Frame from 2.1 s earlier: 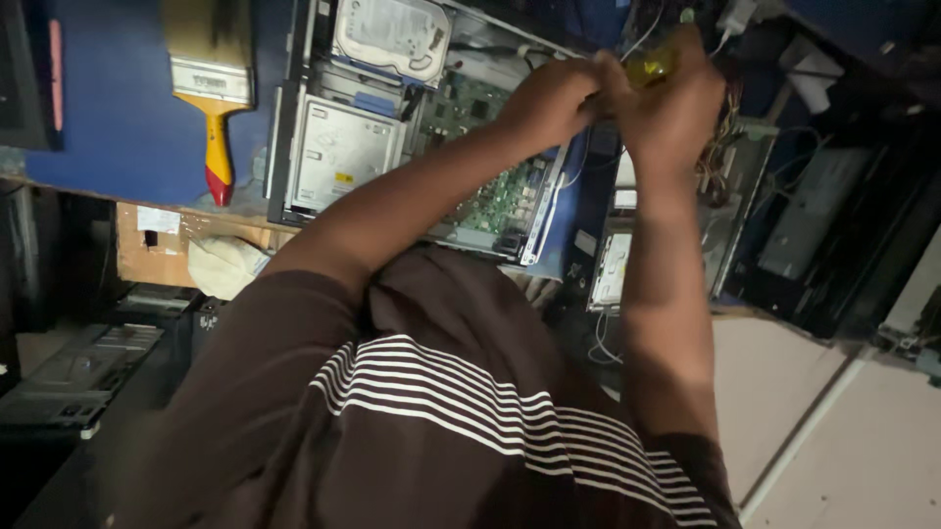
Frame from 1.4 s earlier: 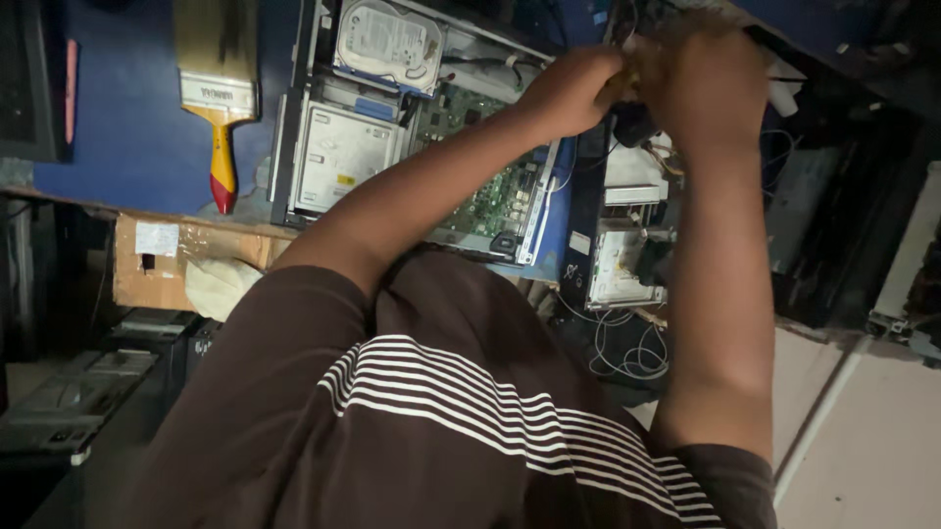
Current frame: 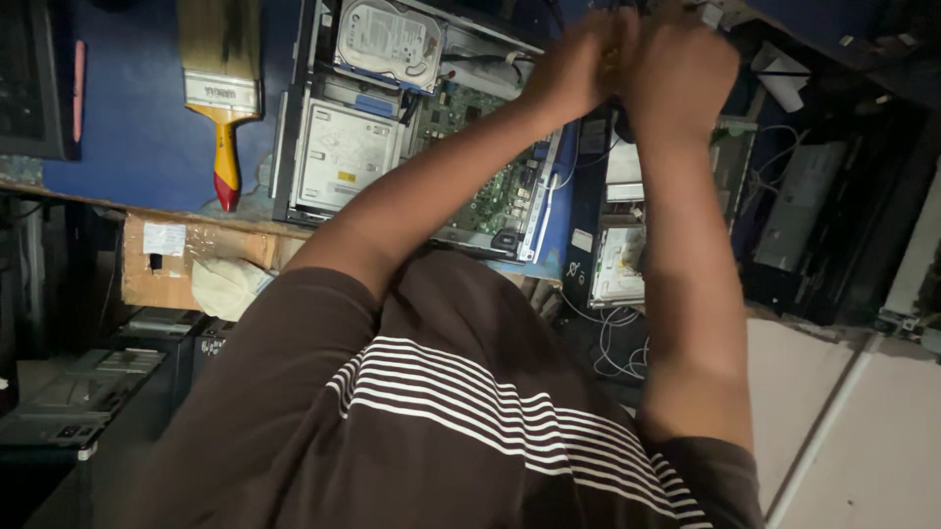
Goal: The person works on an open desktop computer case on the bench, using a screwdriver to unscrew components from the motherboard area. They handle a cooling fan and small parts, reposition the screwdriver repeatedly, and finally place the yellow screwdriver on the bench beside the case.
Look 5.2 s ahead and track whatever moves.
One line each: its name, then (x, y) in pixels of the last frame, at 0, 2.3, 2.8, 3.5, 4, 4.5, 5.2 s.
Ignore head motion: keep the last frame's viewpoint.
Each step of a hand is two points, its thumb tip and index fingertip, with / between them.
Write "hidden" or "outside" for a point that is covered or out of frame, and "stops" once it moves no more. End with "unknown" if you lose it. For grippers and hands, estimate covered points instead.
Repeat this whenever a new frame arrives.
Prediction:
yellow screwdriver: hidden (573, 214) (533, 225) (506, 229) (504, 225) (515, 229) (545, 233)
left hand: (633, 74)/(638, 43) outside (440, 71)/(439, 60) (414, 122)/(421, 110) (411, 126)/(420, 114) (419, 133)/(423, 124) (412, 146)/(415, 138)
right hand: (638, 12)/(672, 20) (566, 259)/(556, 272) (558, 264)/(541, 284) (544, 268)/(541, 293) (544, 264)/(538, 287) (553, 266)/(545, 284) (637, 255)/(619, 257)

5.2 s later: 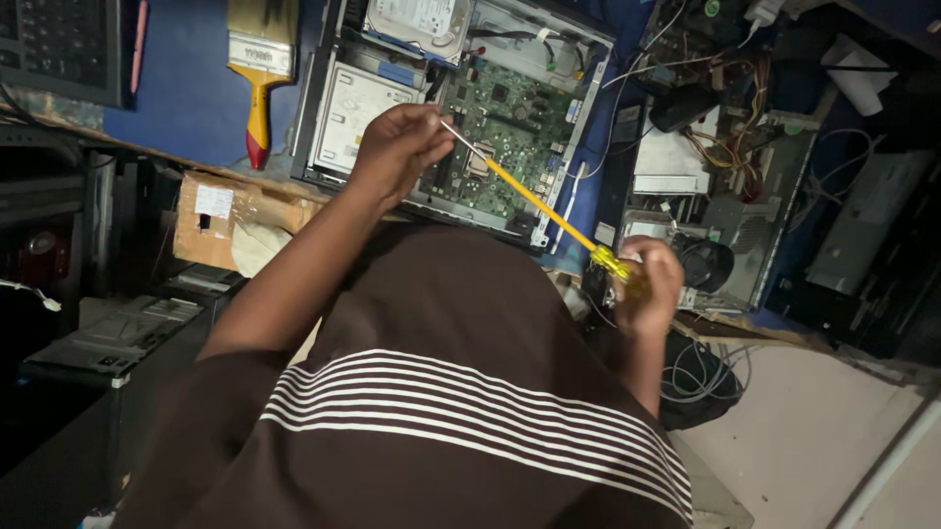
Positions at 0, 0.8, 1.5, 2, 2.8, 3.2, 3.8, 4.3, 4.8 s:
yellow screwdriver: (559, 220) (595, 226) (603, 164) (537, 101) (534, 100) (532, 98) (533, 87) (508, 79) (510, 82)
left hand: (431, 121)/(436, 114) (463, 196)/(473, 188) (525, 159)/(549, 140) (469, 110)/(486, 101) (459, 118)/(491, 106) (459, 115)/(491, 104) (481, 116)/(498, 93) (503, 95)/(513, 79) (519, 89)/(528, 58)
right hand: (655, 251)/(635, 252) (654, 251)/(676, 237) (631, 179)/(652, 163) (560, 103)/(571, 84) (540, 99)/(548, 78) (533, 97)/(542, 74) (510, 90)/(545, 73) (521, 109)/(520, 70) (494, 82)/(528, 67)

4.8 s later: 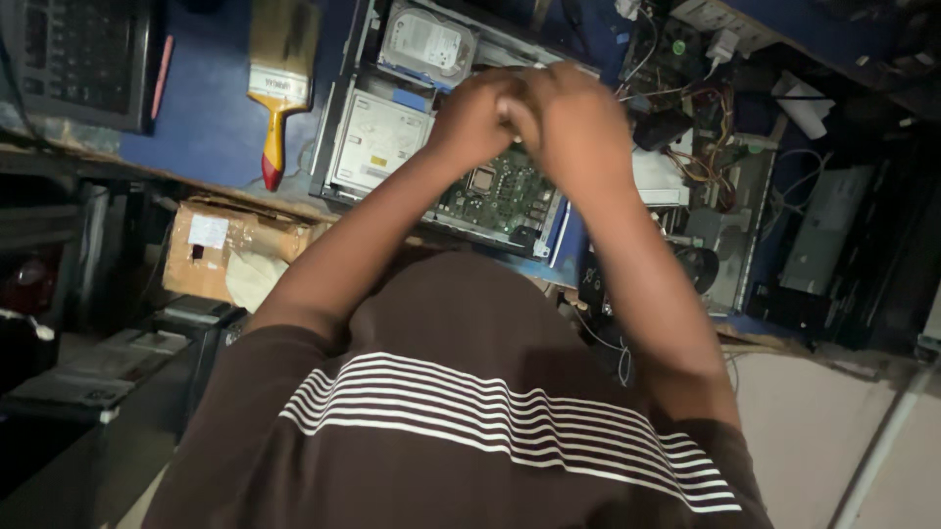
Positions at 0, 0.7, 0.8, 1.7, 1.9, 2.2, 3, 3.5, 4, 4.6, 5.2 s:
yellow screwdriver: (513, 104) (512, 108) (519, 110) (512, 123) (510, 126) (504, 143) (553, 269) (555, 266) (562, 210) (559, 220) (559, 220)
left hand: (518, 116)/(526, 89) (514, 135)/(532, 95) (518, 132)/(527, 108) (509, 144)/(518, 127) (505, 142)/(516, 124) (503, 155)/(511, 131) (530, 249)/(540, 243) (430, 196)/(441, 182) (425, 194)/(435, 182) stops
right hand: (506, 104)/(534, 92) (524, 124)/(537, 103) (511, 99)/(546, 115) (512, 135)/(535, 134) (515, 141)/(522, 119) (513, 161)/(512, 124) (535, 306)/(530, 317) (540, 294)/(544, 290) (531, 267)/(542, 244) (649, 262)/(686, 264) (675, 264)/(749, 265)

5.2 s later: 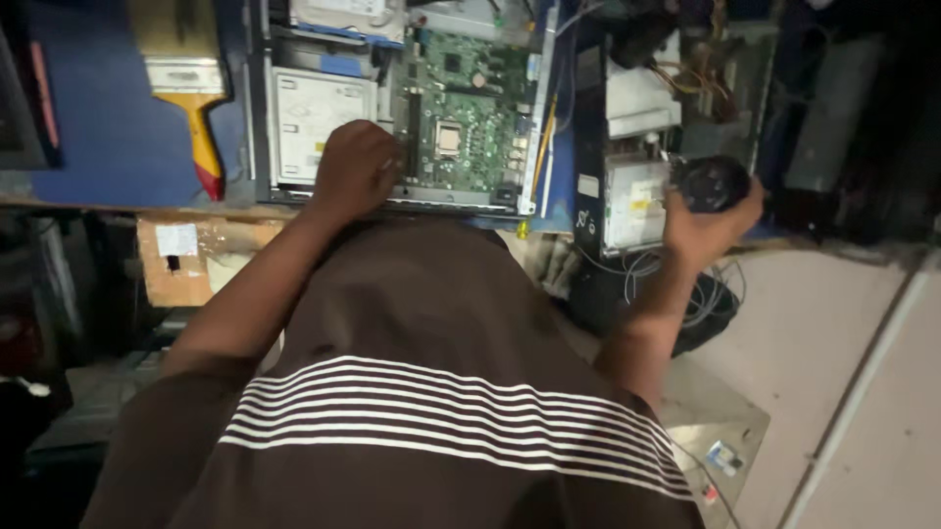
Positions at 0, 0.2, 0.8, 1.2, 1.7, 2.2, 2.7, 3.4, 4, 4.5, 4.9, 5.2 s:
black cooling fan: (712, 184) (628, 157) (457, 144) (450, 143) (450, 142) (451, 144) (454, 147) (458, 142) (460, 141) (463, 140) (458, 140) (455, 140)
left hand: (394, 168)/(397, 157) (397, 168)/(398, 154) (407, 169)/(403, 157) (410, 168)/(408, 155) (413, 169)/(410, 155) (415, 167)/(413, 153) (418, 168)/(415, 158) (421, 171)/(417, 162) (419, 172)/(416, 163) (417, 168)/(412, 156) (431, 168)/(437, 138) (454, 174)/(472, 133)
right hand: (672, 187)/(752, 175) (603, 186)/(675, 134) (479, 176)/(474, 106) (477, 173)/(468, 101) (479, 168)/(465, 99) (480, 172)/(467, 98) (481, 177)/(472, 105) (481, 174)/(474, 102) (488, 177)/(474, 103) (538, 155)/(550, 112) (535, 217)/(544, 212) (510, 222)/(536, 202)

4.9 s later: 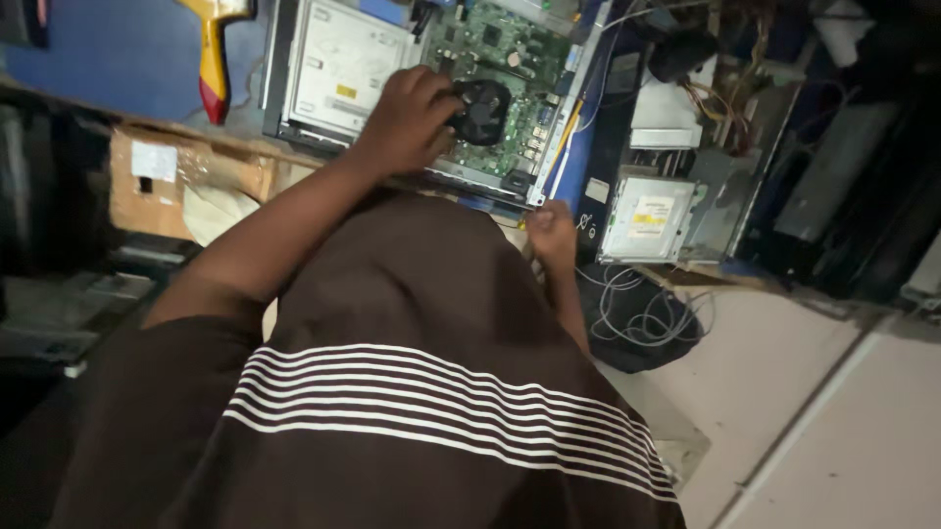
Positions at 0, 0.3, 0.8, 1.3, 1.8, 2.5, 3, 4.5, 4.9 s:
yellow screwdriver: (553, 162) (547, 164) (549, 164) (551, 171) (578, 173) (706, 247) (593, 172) (545, 161) (538, 155)
black cooling fan: (479, 112) (475, 111) (463, 111) (457, 112) (456, 112) (457, 111) (471, 105) stops
left hand: (446, 135)/(458, 106) (466, 148)/(494, 109) (459, 150)/(490, 108) (443, 144)/(481, 109) (438, 148)/(481, 112) (442, 149)/(485, 109) (521, 174)/(534, 161) (485, 154)/(498, 148) (485, 161)/(497, 145)
right hand: (533, 209)/(543, 206) (508, 210)/(537, 195) (519, 206)/(540, 192) (522, 207)/(545, 195) (556, 212)/(569, 197) (679, 256)/(702, 239) (588, 173)/(610, 153) (542, 172)/(568, 142) (539, 171)/(561, 152)

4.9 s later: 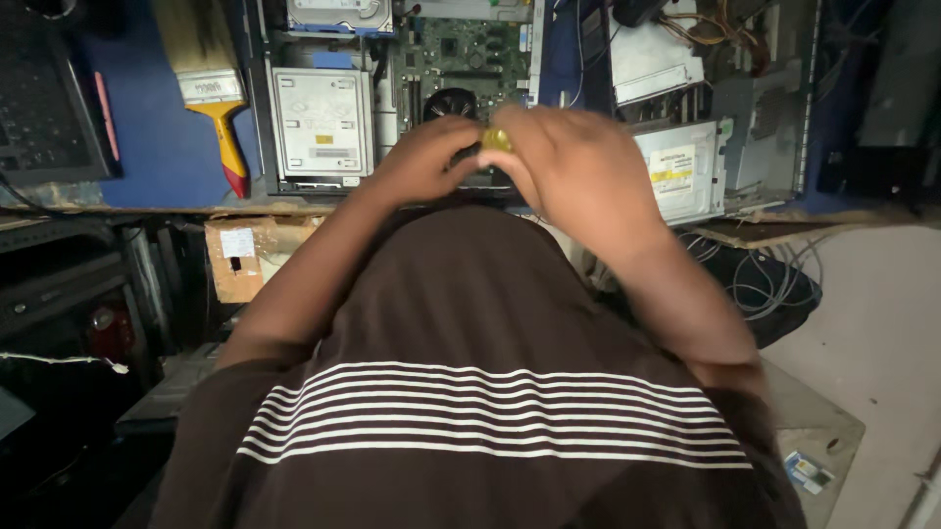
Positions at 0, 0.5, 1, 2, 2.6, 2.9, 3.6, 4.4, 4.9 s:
yellow screwdriver: (494, 141) (500, 150) (505, 159) (528, 159) (522, 160) (524, 175) (533, 157) (491, 56) (481, 54)
left hand: (477, 163)/(484, 144) (476, 161)/(507, 131) (487, 164)/(519, 148) (501, 166)/(517, 151) (511, 164)/(530, 151) (519, 175)/(527, 162) (496, 160)/(513, 145) (466, 84)/(477, 73) (460, 83)/(471, 76)
right hand: (487, 157)/(506, 131) (517, 183)/(516, 155) (499, 198)/(526, 176) (501, 184)/(542, 174) (518, 181)/(532, 158) (508, 192)/(526, 172) (539, 162)/(559, 140) (474, 37)/(496, 9) (461, 43)/(478, 7)

